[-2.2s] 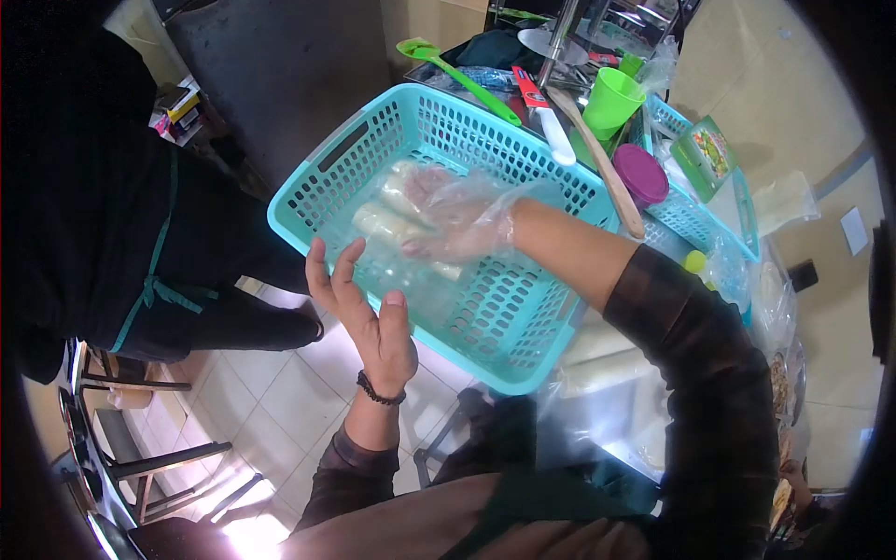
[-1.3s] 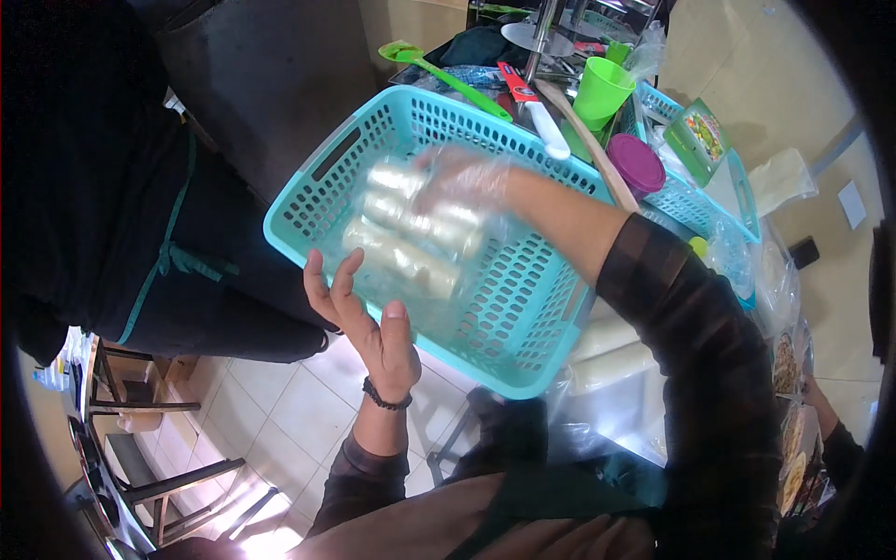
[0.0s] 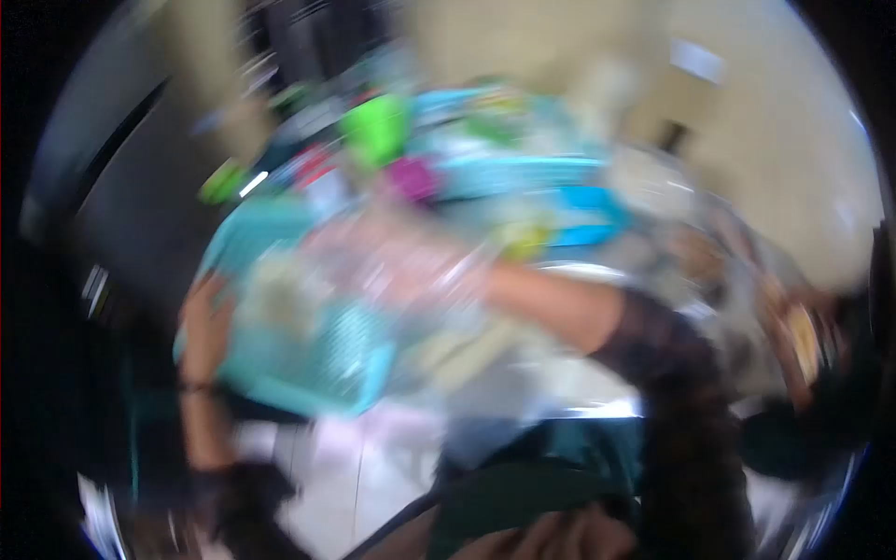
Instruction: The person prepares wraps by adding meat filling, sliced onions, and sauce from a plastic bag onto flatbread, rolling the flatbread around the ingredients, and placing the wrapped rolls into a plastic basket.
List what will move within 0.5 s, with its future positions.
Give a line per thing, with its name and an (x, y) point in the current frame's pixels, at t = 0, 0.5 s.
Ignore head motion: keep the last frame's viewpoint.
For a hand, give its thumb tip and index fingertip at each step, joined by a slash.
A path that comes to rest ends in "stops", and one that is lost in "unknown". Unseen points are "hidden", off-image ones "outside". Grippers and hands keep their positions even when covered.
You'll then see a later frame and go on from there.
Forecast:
left hand: (230, 297)/(223, 278) (270, 239)/(263, 232)
right hand: (335, 286)/(324, 261) (715, 390)/(707, 369)

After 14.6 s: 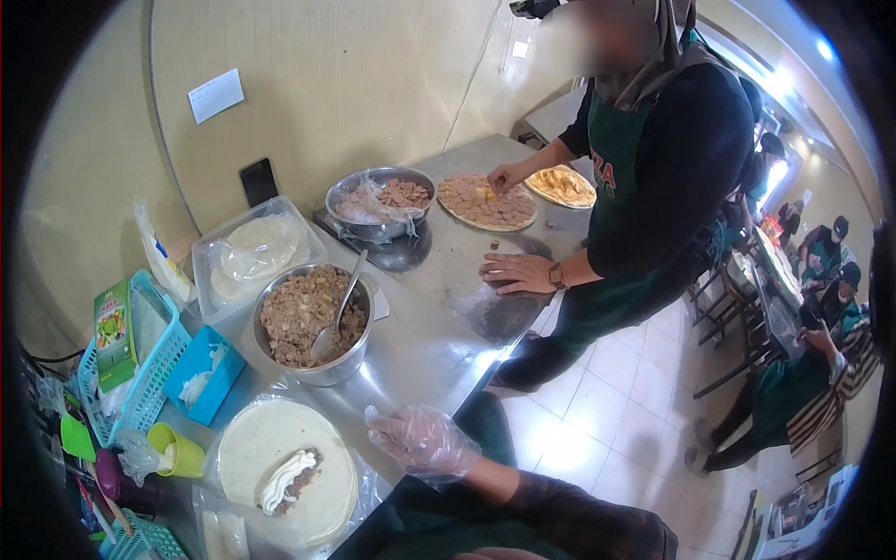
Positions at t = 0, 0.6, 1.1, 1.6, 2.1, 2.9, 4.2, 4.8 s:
left hand: outside outside outside outside outside outside outside outside/(276, 553)
right hand: (378, 438)/(372, 416) (392, 433)/(385, 424) (390, 425)/(383, 419) (374, 458)/(357, 441) (355, 484)/(342, 476) (256, 542)/(276, 551) (442, 412)/(411, 419) (491, 391)/(472, 402)

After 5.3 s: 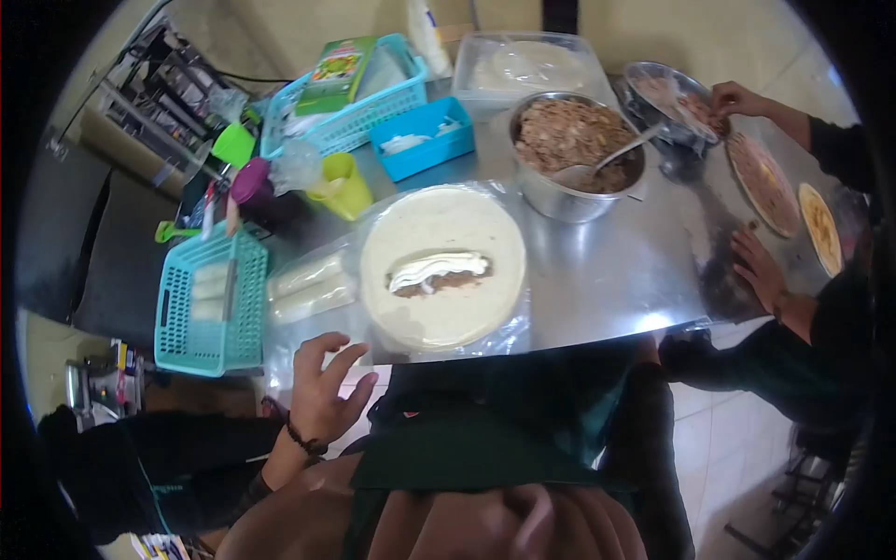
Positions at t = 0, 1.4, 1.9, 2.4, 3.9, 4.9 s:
left hand: (368, 379)/(362, 344) (418, 344)/(425, 324) (420, 351)/(424, 329) (427, 351)/(429, 336) (436, 342)/(430, 328) (436, 343)/(425, 325)
right hand: (631, 323)/(637, 323) (537, 283)/(532, 292) (551, 276)/(545, 285) stops

